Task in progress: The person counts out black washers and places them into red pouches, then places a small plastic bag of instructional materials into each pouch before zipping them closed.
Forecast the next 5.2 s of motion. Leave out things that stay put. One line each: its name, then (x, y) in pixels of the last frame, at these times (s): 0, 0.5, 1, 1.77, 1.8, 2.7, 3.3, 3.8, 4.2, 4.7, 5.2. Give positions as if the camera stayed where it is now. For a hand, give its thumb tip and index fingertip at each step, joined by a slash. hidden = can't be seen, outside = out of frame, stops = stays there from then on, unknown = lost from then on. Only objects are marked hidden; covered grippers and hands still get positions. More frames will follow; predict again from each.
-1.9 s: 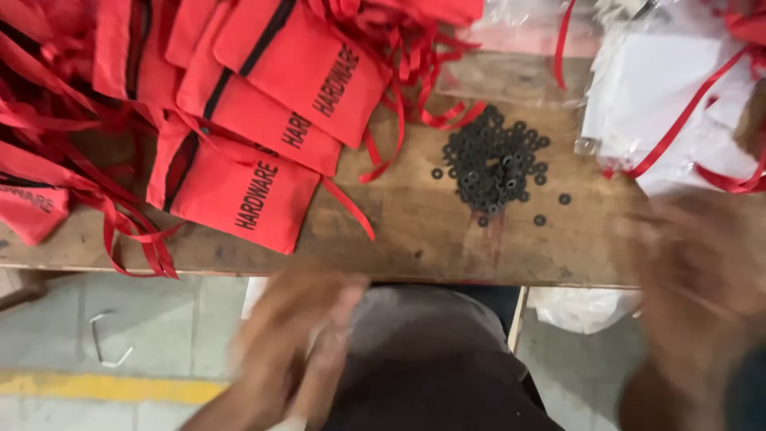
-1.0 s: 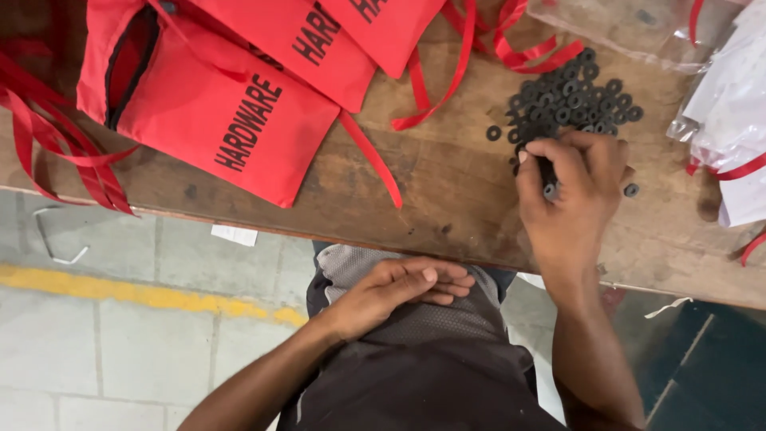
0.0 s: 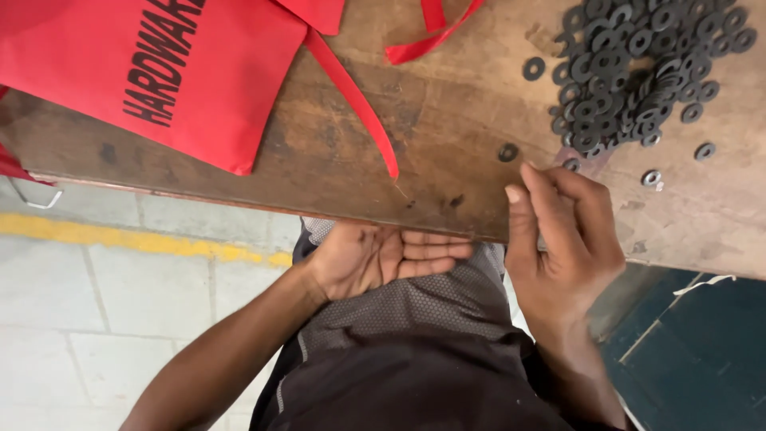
black washer: (507, 152) hidden hidden hidden hidden hidden hidden hidden hidden (422, 226) (418, 228)
black washer: (534, 68) (534, 68) (529, 69) (407, 230) (407, 230) (405, 230) (403, 234) (406, 235) (399, 241) stops
black washer: hidden hidden hidden hidden hidden (571, 65) (509, 122) (462, 192) (431, 238) (434, 243) (432, 245)
left hand: (404, 202)/(458, 220) (419, 175)/(479, 197) (419, 168)/(484, 202) (413, 166)/(476, 196) (414, 166)/(476, 196) (405, 165)/(468, 194) (407, 165)/(477, 194) (400, 166)/(475, 193) (400, 163)/(477, 191) (414, 180)/(481, 194) (407, 178)/(472, 193)
right hand: (518, 183)/(535, 171) (477, 214)/(473, 200) (508, 137)/(548, 90) (541, 160)/(588, 105) (537, 159)/(583, 99) (535, 159)/(583, 86) (518, 158)/(530, 120) (481, 216)/(469, 205) (490, 243)/(486, 242) (478, 230)/(474, 225) (439, 242)/(437, 229)

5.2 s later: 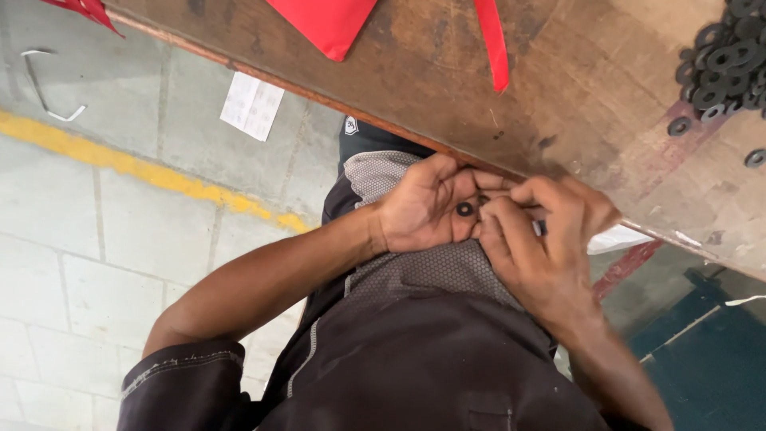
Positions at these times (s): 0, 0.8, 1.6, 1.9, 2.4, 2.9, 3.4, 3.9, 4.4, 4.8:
black washer: hidden hidden hidden (636, 95) (603, 77) (603, 77) (603, 77) (544, 144) (497, 197) (502, 202)
right hand: (489, 220)/(493, 204) (675, 178)/(691, 142) (618, 152)/(627, 108) (594, 152)/(609, 108) (616, 136)/(619, 93) (623, 125)/(639, 105) (653, 135)/(654, 105) (574, 176)/(558, 165) (535, 219)/(538, 222) (670, 183)/(688, 146)

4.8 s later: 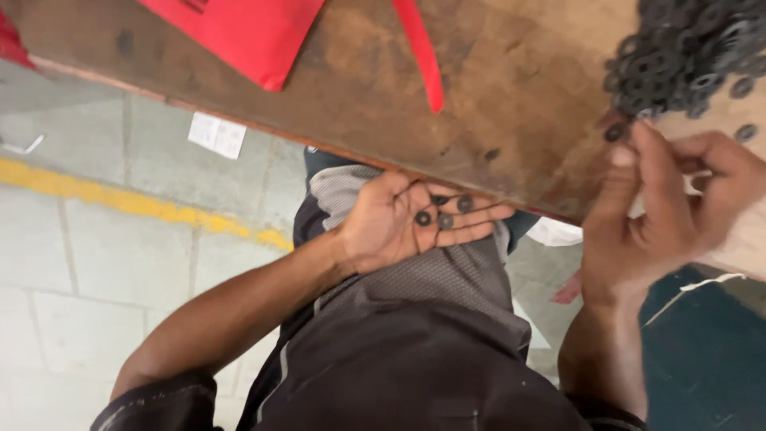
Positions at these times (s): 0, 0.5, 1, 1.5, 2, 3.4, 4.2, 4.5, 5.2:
black washer: hidden hidden hidden (563, 98) (563, 93) (480, 210) stops
black washer: hidden hidden hidden hidden hidden hidden hidden (579, 49) (560, 105)
left hand: (429, 163)/(495, 176) (431, 174)/(493, 181) (429, 163)/(491, 183) (429, 169)/(483, 188) (429, 166)/(490, 180) (428, 164)/(494, 166) (424, 170)/(485, 175) (427, 172)/(485, 184) (429, 165)/(491, 173)
right hand: (627, 169)/(641, 130) (584, 130)/(653, 60) (646, 75)/(680, 35) (566, 119)/(585, 99) (600, 120)/(590, 95) (610, 201)/(620, 187) (611, 89)/(637, 31) (605, 126)/(627, 89) (567, 146)/(564, 116)

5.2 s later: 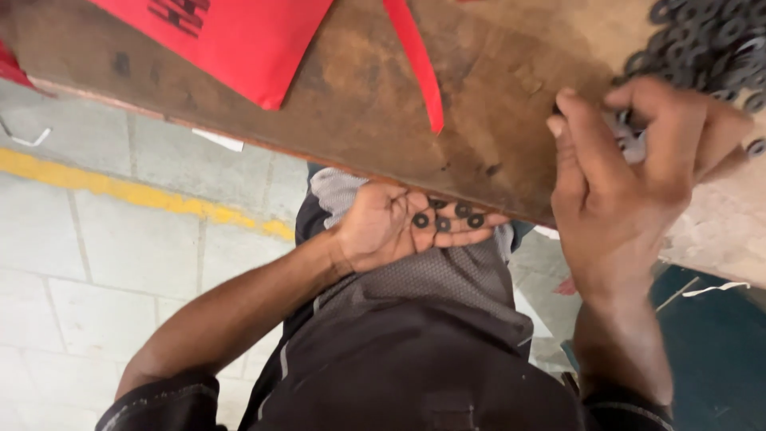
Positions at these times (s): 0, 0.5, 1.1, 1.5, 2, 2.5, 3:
black washer: (463, 210) (466, 206) (476, 198) (473, 198) stops
black washer: (475, 220) (479, 217) (490, 209) (488, 209) stops
black washer: (559, 108) (526, 154) (492, 203) (471, 232) (475, 230) (477, 232) hidden
left hand: (423, 169)/(488, 177) (427, 171)/(491, 173) (418, 149)/(492, 181) (421, 151)/(494, 180) (421, 154)/(499, 179) (418, 154)/(492, 180) (416, 157)/(492, 185)
right hand: (566, 151)/(563, 119) (527, 198)/(532, 183) (469, 238)/(469, 234) (466, 238)/(487, 228) (477, 242)/(501, 236) (462, 247)/(488, 213) (440, 272)/(450, 225)

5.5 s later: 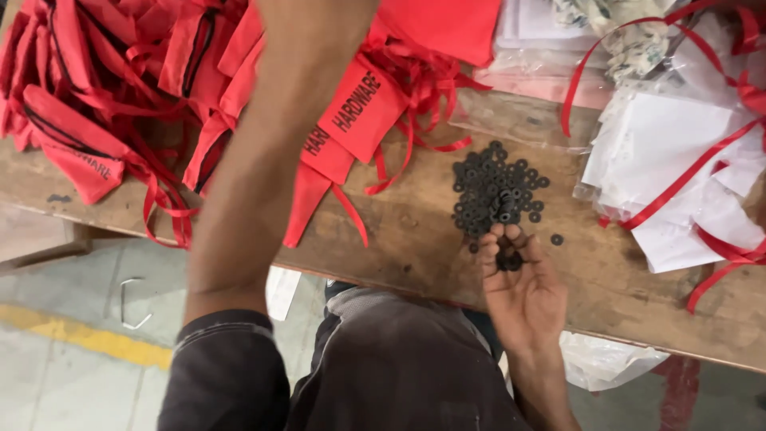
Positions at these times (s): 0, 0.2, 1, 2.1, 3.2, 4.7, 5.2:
red HARDWARE zip pouch: hidden hidden (411, 197) (400, 173) (411, 216) (413, 214) (389, 191)
clear plastic bag with white sheet: hidden hidden hidden hidden (674, 152) (676, 151) (601, 161)
right hand: (537, 242)/(514, 234) (536, 250)/(512, 245) (507, 246)/(468, 239) (475, 146)/(395, 157) (689, 146)/(754, 108) (685, 123)/(687, 118) unknown

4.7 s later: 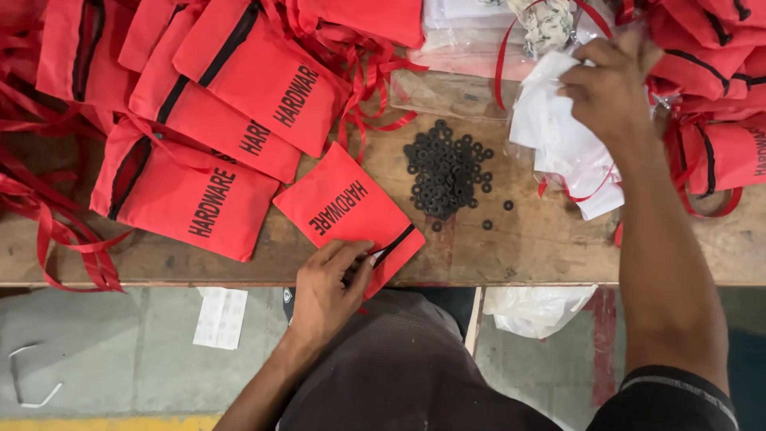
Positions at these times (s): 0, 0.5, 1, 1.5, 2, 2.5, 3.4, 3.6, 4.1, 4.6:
red HARDWARE zip pouch: (348, 217) (320, 198) (320, 198) (320, 198) (320, 198) (320, 198) (320, 198) (340, 194) (350, 185) (339, 193)
clear plastic bag with white sheet: (563, 120) (509, 137) (426, 164) (385, 91) (453, 206) (420, 231) hidden hidden hidden hidden
clear plastic bag with printed instructions: hidden hidden hidden (419, 142) (460, 231) (434, 242) (429, 281) (443, 260) (395, 248) (392, 256)
left hand: (369, 262)/(368, 244) (442, 207)/(416, 121) (404, 140)/(434, 147) (399, 156)/(420, 146) (414, 202)/(427, 174) (384, 227)/(382, 214) (406, 274)/(395, 236) (374, 247)/(365, 220) (374, 225)/(370, 216) (378, 242)/(378, 227)

